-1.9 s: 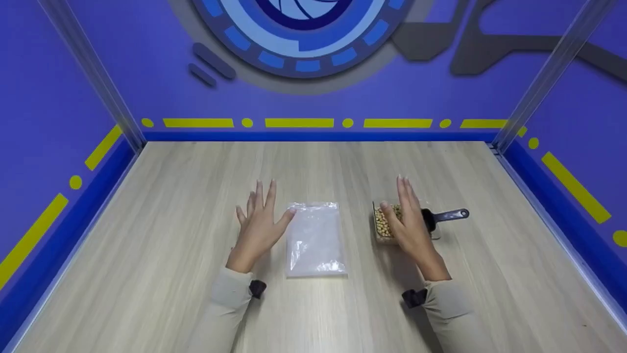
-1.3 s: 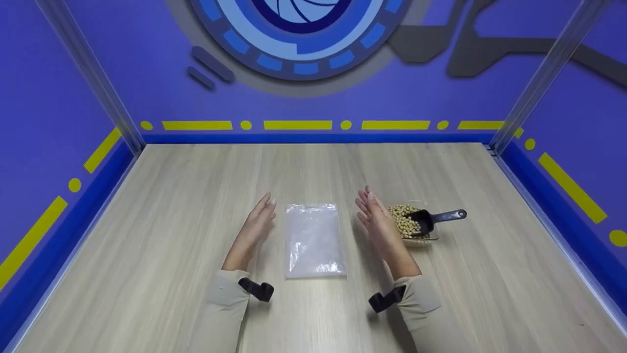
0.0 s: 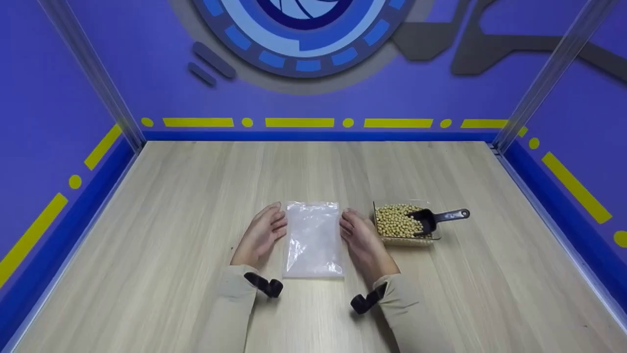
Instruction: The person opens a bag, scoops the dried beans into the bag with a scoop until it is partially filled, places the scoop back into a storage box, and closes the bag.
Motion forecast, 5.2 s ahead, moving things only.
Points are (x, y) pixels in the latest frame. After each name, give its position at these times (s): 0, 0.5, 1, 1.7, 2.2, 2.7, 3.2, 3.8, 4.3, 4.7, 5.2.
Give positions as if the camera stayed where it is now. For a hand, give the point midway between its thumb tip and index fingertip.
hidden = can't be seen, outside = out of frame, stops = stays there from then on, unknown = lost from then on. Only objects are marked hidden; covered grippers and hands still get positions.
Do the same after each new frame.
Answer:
clear plastic zip bag: (313, 239) (314, 236) (311, 242) (312, 244) (312, 250) (317, 252) (317, 254) (321, 246) (317, 239) (316, 239) (318, 244)
left hand: (282, 209) (294, 212) (297, 212) (311, 210) (316, 213) (325, 215) (330, 219) (331, 205) (346, 227) stops
right hand: (348, 215) (346, 215) (342, 220) (354, 220) (352, 232) (354, 227) (354, 233) (355, 229) (351, 228) stops

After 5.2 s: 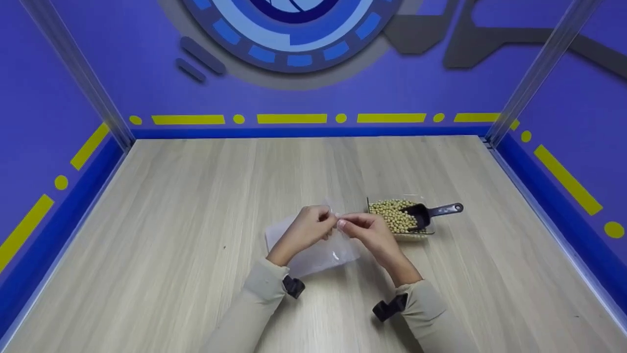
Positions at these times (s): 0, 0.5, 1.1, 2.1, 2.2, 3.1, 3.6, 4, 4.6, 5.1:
left hand: (337, 227) (337, 228) (336, 229) (336, 230) (336, 230) (333, 232) (334, 234) (331, 237) (324, 244) (327, 236)
right hand: (342, 226) (342, 228) (342, 228) (342, 228) (343, 228) (350, 223) (356, 221) (359, 217) stops

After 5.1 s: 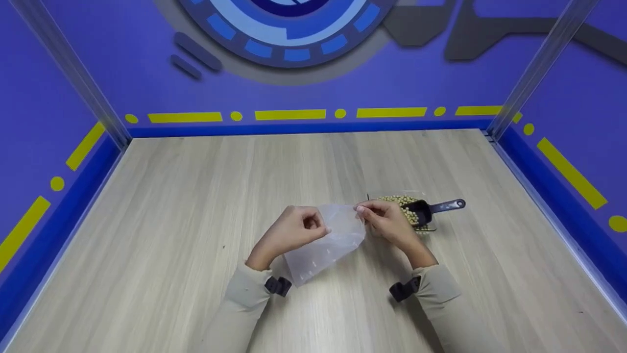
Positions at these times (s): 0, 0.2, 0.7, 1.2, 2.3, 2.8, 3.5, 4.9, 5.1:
clear plastic zip bag: (318, 245) (320, 244) (320, 245) (320, 247) (318, 249) (315, 252) (313, 250) (308, 248) (306, 248)
black plastic scoop: (422, 211) (422, 211) (422, 211) (422, 211) (422, 211) (422, 211) (419, 210) (406, 217) (404, 217)
clear storage box of dried beans: (402, 213) (402, 213) (402, 213) (402, 213) (402, 213) (402, 213) (402, 213) (388, 220) (387, 221)
left hand: (328, 234) (329, 225) (335, 219) (340, 223) (335, 227) (333, 228) (331, 227) (325, 225) (323, 224)
right hand: (360, 214) (360, 214) (356, 217) (354, 218) (363, 213) (401, 199) (428, 213) (418, 218) (416, 218)

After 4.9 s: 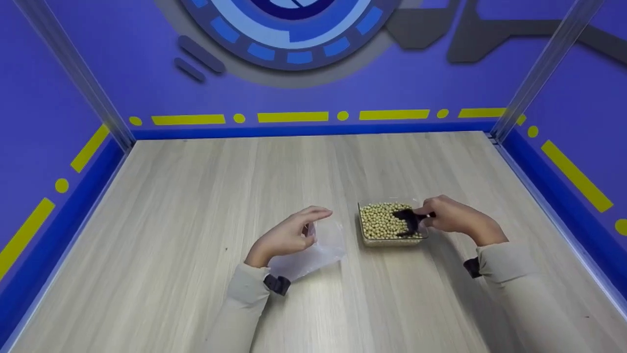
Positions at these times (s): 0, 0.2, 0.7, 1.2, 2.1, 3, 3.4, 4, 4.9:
black plastic scoop: (409, 220) (406, 219) (400, 220) (392, 225) (392, 226) (390, 226) (386, 224) (385, 221) (364, 219)
right hand: (421, 221) (419, 221) (409, 225) (400, 230) (402, 229) (405, 224) (406, 223) (406, 222) (385, 218)

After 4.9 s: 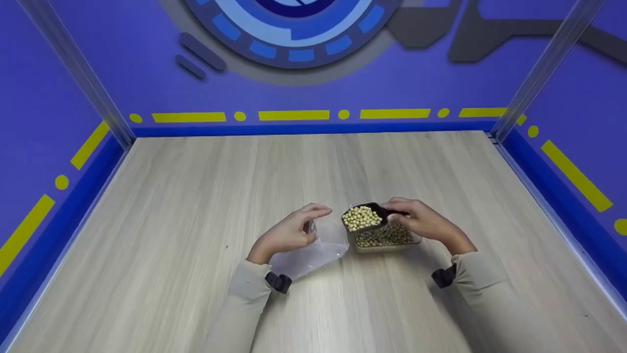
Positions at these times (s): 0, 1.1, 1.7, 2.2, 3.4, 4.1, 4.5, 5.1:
black plastic scoop: (365, 217) (353, 218) (353, 217) (354, 216) (353, 216) (354, 215) (357, 209) (379, 201)
right hand: (386, 217) (373, 214) (374, 213) (374, 213) (373, 213) (373, 212) (377, 205) (398, 200)

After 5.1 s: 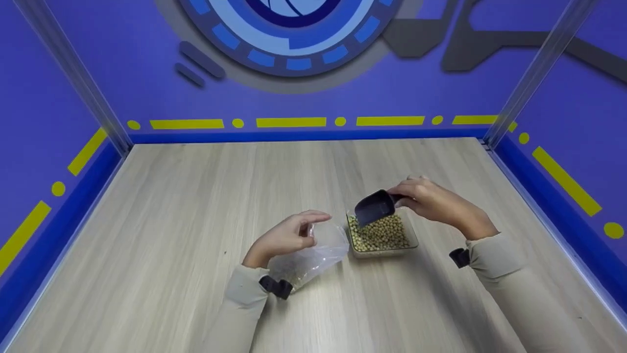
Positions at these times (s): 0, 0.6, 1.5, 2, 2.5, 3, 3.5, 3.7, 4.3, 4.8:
black plastic scoop: (376, 206) (398, 207) (406, 210) (403, 215) (398, 219) (394, 220) (392, 222) (391, 223) stops
right hand: (394, 204) (416, 205) (422, 207) (419, 212) (409, 217) (406, 219) stops

